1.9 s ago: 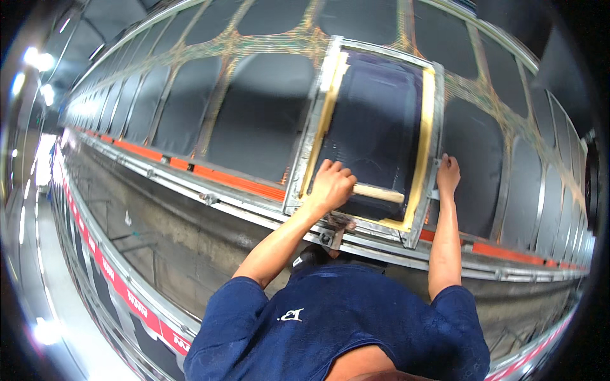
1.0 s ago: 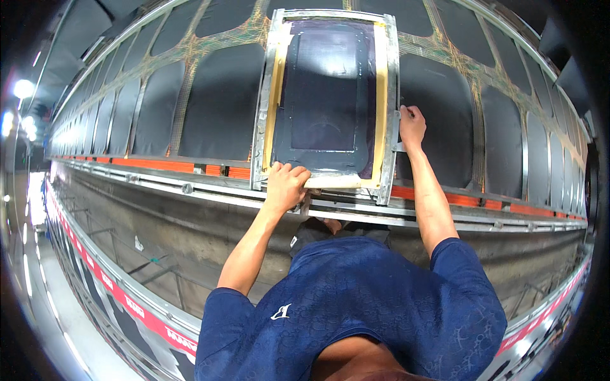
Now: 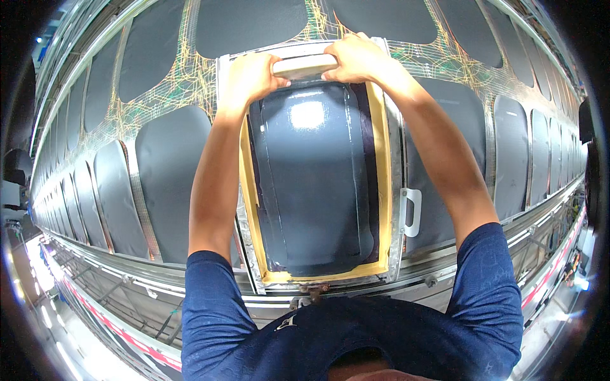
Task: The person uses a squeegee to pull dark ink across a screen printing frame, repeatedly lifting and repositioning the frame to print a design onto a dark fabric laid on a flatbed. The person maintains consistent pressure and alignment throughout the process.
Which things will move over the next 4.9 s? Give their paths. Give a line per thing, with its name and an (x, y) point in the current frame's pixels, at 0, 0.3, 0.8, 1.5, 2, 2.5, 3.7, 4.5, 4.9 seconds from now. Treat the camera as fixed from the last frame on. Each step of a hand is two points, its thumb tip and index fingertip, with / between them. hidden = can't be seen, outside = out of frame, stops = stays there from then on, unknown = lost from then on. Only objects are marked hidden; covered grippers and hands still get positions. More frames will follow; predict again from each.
metal screen printing frame with yellow tape: (313, 164) (313, 164) (313, 164) (313, 164) (313, 164) (314, 177) (202, 174) (198, 183) (198, 183)
wooden-handled squeegee: (305, 66) (307, 88) (331, 252) (304, 60) (315, 149) (325, 253) (207, 274) (173, 106) (180, 113)
left hand: (287, 86)/(278, 66) (292, 106)/(286, 89) (313, 257)/(309, 253) (287, 78)/(280, 60) (297, 162)/(291, 148) (306, 258)/(306, 252) (195, 277)/(195, 271) (165, 121)/(163, 109) (171, 131)/(168, 119)
right hand: (327, 76)/(329, 59) (331, 99)/(332, 86) (352, 250)/(355, 244) (328, 72)/(329, 58) (337, 155)/(341, 141) (387, 194)/(397, 176) (268, 180)/(276, 176) (183, 113)/(189, 91) (197, 120)/(200, 106)

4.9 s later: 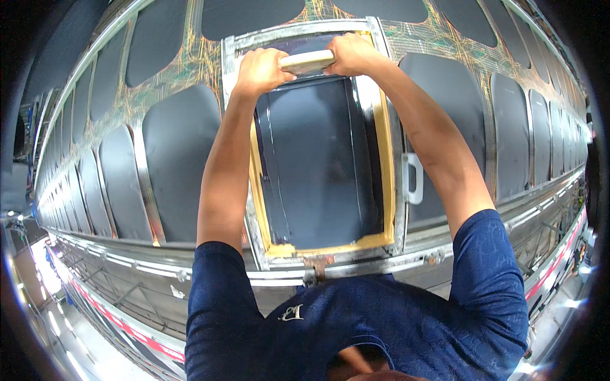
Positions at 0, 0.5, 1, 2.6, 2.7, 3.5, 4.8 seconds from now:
metal screen printing frame with yellow tape: (315, 148) (315, 148) (315, 148) (303, 134) (293, 135) (200, 162) (185, 173)
wooden-handled squeegee: (307, 62) (328, 221) (303, 55) (320, 226) (310, 226) (208, 241) (202, 205)
left hand: (293, 79)/(287, 66) (310, 225)/(309, 219) (289, 71)/(283, 58) (291, 231)/(295, 225) (284, 231)/(289, 224) (194, 243)/(194, 236) (191, 213)/(189, 205)
right hand: (330, 72)/(332, 59) (346, 220)/(353, 212) (327, 66)/(330, 54) (407, 130)/(410, 133) (399, 131)/(402, 134) (268, 154)/(279, 155) (218, 210)/(218, 201)

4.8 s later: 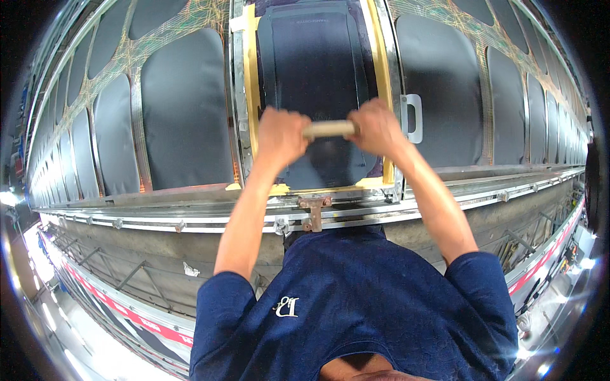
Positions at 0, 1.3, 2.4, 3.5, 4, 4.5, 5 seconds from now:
metal screen printing frame with yellow tape: (315, 88) (315, 88) (257, 89) (195, 111) stops
wooden-handled squeegee: (329, 130) (318, 45) (263, 164) (177, 58) (181, 38) (196, 168) (179, 49)
left hand: (307, 140)/(304, 131) (300, 55)/(294, 47) (244, 175)/(245, 164) (165, 67)/(164, 62) (168, 51)/(168, 42) (184, 175)/(182, 168) (166, 63)/(166, 54)
right hand: (351, 136)/(355, 124) (336, 55)/(342, 46) (356, 67)/(361, 72) (207, 49)/(216, 32) (195, 40)/(200, 30) (213, 168)/(212, 160) (194, 51)/(198, 41)

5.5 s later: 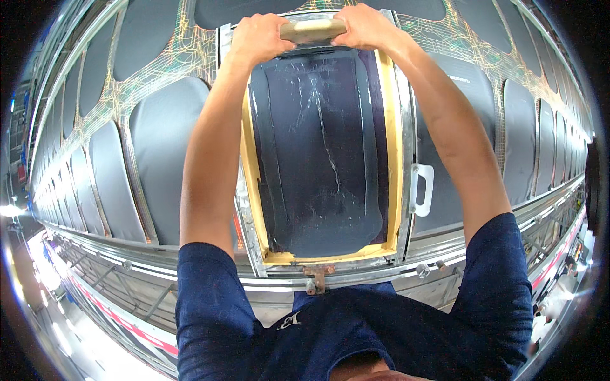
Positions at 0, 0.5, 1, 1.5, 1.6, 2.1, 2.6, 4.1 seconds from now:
metal screen printing frame with yellow tape: (317, 145) (317, 145) (322, 137) (215, 143) (197, 149) (200, 157) (193, 161) (193, 161)
wooden-handled squeegee: (313, 30) (337, 210) (338, 232) (225, 243) (202, 250) (200, 248) (166, 99) (171, 110)
left hand: (294, 47)/(287, 31) (316, 219)/(313, 214) (312, 240)/(316, 232) (209, 251)/(209, 241) (188, 256)/(188, 250) (182, 252)/(186, 245) (158, 109)/(152, 106) (158, 126)/(155, 120)
right hand: (336, 45)/(338, 33) (356, 214)/(364, 202) (420, 144)/(425, 147) (307, 150)/(314, 144) (269, 157)/(278, 155) (262, 154)/(271, 153) (198, 120)/(213, 91) (188, 117)/(192, 104)

